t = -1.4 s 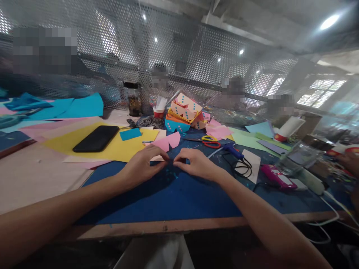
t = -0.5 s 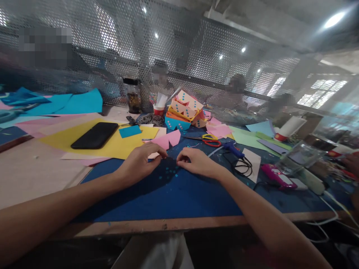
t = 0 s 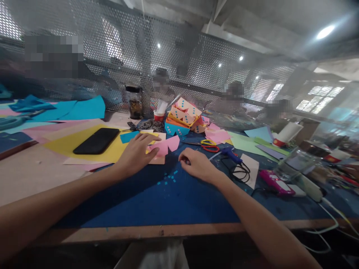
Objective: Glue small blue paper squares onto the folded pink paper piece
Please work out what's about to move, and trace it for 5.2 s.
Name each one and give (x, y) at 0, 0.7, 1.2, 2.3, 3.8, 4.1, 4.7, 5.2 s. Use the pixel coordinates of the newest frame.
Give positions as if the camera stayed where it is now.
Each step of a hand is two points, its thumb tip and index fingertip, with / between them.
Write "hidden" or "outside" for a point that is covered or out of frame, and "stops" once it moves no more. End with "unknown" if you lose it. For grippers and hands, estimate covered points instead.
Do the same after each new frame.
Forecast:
folded pink paper piece: (165, 146) (160, 138) (160, 142) (161, 144) (163, 153) stops
blue hot glue gun: (231, 155) (228, 151) (226, 149) (196, 148) (183, 158) stops
left hand: (158, 148)/(161, 141) (151, 137)/(151, 132) (152, 142)/(152, 141) (153, 143)/(155, 143) (158, 146)/(158, 149) (160, 146)/(159, 150) (160, 149)/(159, 146) (161, 151)/(159, 155)
right hand: (184, 162)/(180, 162) (213, 138)/(211, 138) (229, 154)/(233, 151) (190, 159)/(190, 159) (181, 166)/(189, 170) stops

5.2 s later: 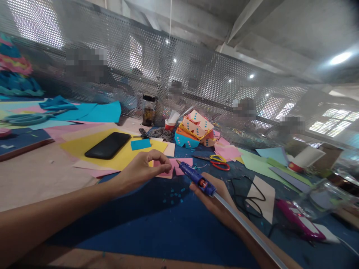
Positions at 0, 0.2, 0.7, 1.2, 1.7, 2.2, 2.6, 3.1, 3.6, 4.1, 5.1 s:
blue hot glue gun: (196, 178) (200, 175) (210, 167) (216, 163) (218, 163) (209, 167) (198, 176) stops
left hand: (172, 166)/(169, 169) (172, 168)/(168, 172) (158, 175)/(156, 176) (155, 132)/(153, 135) (184, 143)/(185, 141) (174, 164)/(174, 160) (168, 159)/(168, 155) (171, 161)/(169, 160) stops
right hand: (193, 185)/(197, 189) (195, 183)/(199, 188) (201, 172)/(202, 177) (207, 169)/(206, 170) (209, 166)/(207, 169) (202, 172)/(200, 174) (194, 184)/(198, 187) (194, 183)/(203, 191) (194, 184)/(204, 191) stops

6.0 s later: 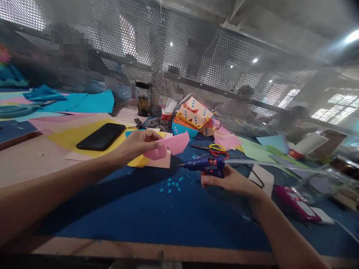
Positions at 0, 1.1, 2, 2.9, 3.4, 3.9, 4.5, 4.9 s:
folded pink paper piece: (168, 145) (169, 147) (169, 150) (171, 154) (171, 154) (170, 153) stops
blue hot glue gun: (206, 165) (203, 176) (207, 164) (197, 171) stops
left hand: (166, 144)/(164, 143) (166, 145)/(164, 144) (167, 148)/(164, 146) (168, 151)/(167, 150) (168, 152)/(167, 151) (168, 151)/(166, 149) stops
right hand: (202, 179)/(204, 181) (205, 190)/(206, 188) (200, 175)/(203, 175) (198, 177)/(198, 175) (200, 177)/(198, 175) (198, 177)/(199, 175) (195, 175)/(201, 174) (195, 176)/(201, 176)

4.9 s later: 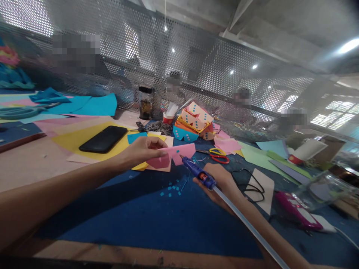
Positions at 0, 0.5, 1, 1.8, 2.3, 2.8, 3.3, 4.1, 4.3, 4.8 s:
blue hot glue gun: (199, 173) (199, 173) (199, 173) (199, 173) (199, 173) (205, 170) (202, 177) (200, 180) (202, 178) (206, 171)
small blue paper square: (178, 152) (178, 152) (178, 152) (178, 151) (178, 151) (177, 150) (175, 144) (176, 146) stops
small blue paper square: hidden hidden hidden hidden hidden hidden hidden hidden (177, 176) (181, 156)
right hand: (196, 181)/(202, 180) (197, 180)/(202, 181) (200, 181)/(203, 182) (202, 180)/(205, 183) (204, 180)/(205, 182) (199, 177)/(206, 182) (201, 189)/(202, 190) (200, 192)/(212, 197) (201, 190)/(207, 193) (201, 179)/(208, 182)

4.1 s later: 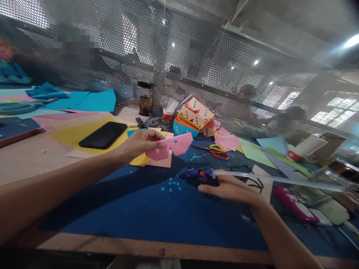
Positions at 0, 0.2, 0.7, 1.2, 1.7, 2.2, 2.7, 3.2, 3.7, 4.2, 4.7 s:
folded pink paper piece: (170, 146) (170, 146) (170, 148) (171, 149) (170, 146) (170, 146) (168, 148) (167, 152) (167, 156) stops
blue hot glue gun: (200, 176) (202, 174) (206, 167) (202, 171) (201, 167) (197, 167) (201, 171) (201, 179) (204, 165) (203, 170) (199, 175)
small blue paper square: (176, 142) (175, 142) (177, 144) (177, 146) (176, 142) (175, 143) (175, 144) (173, 149) (173, 153) stops
small blue paper square: hidden (177, 172) (181, 151) (181, 151) (182, 146) (180, 146) (180, 148) (177, 157) (177, 158) (173, 161) (172, 161)
left hand: (169, 144)/(166, 143) (169, 144)/(166, 143) (169, 146)/(167, 145) (169, 148)/(167, 146) (169, 145)/(166, 144) (168, 145)/(166, 145) (167, 146)/(164, 144) (163, 147)/(164, 146) (163, 150)/(163, 149) stops
right hand: (200, 187)/(211, 191) (200, 185)/(207, 188) (201, 174)/(208, 177) (201, 176)/(202, 175) (198, 170)/(203, 174) (193, 173)/(200, 177) (205, 173)/(199, 169) (206, 174)/(198, 172) (211, 164)/(203, 165) (209, 161)/(200, 164) (208, 160)/(199, 165)

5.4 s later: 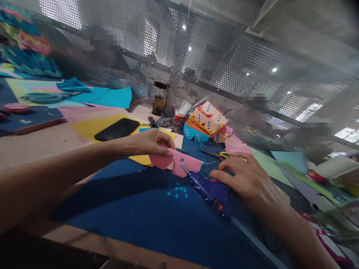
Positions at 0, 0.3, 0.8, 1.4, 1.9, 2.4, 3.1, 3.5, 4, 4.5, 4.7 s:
blue hot glue gun: (211, 193) (210, 193) (208, 193) (207, 193) (208, 192) (207, 189) stops
right hand: (226, 173)/(211, 175) (225, 173)/(210, 176) (222, 173)/(210, 175) (220, 173)/(209, 175) (221, 174)/(209, 174) (223, 171)/(209, 173) (221, 171)/(209, 173) (223, 171)/(210, 172) (219, 173)/(208, 172) stops

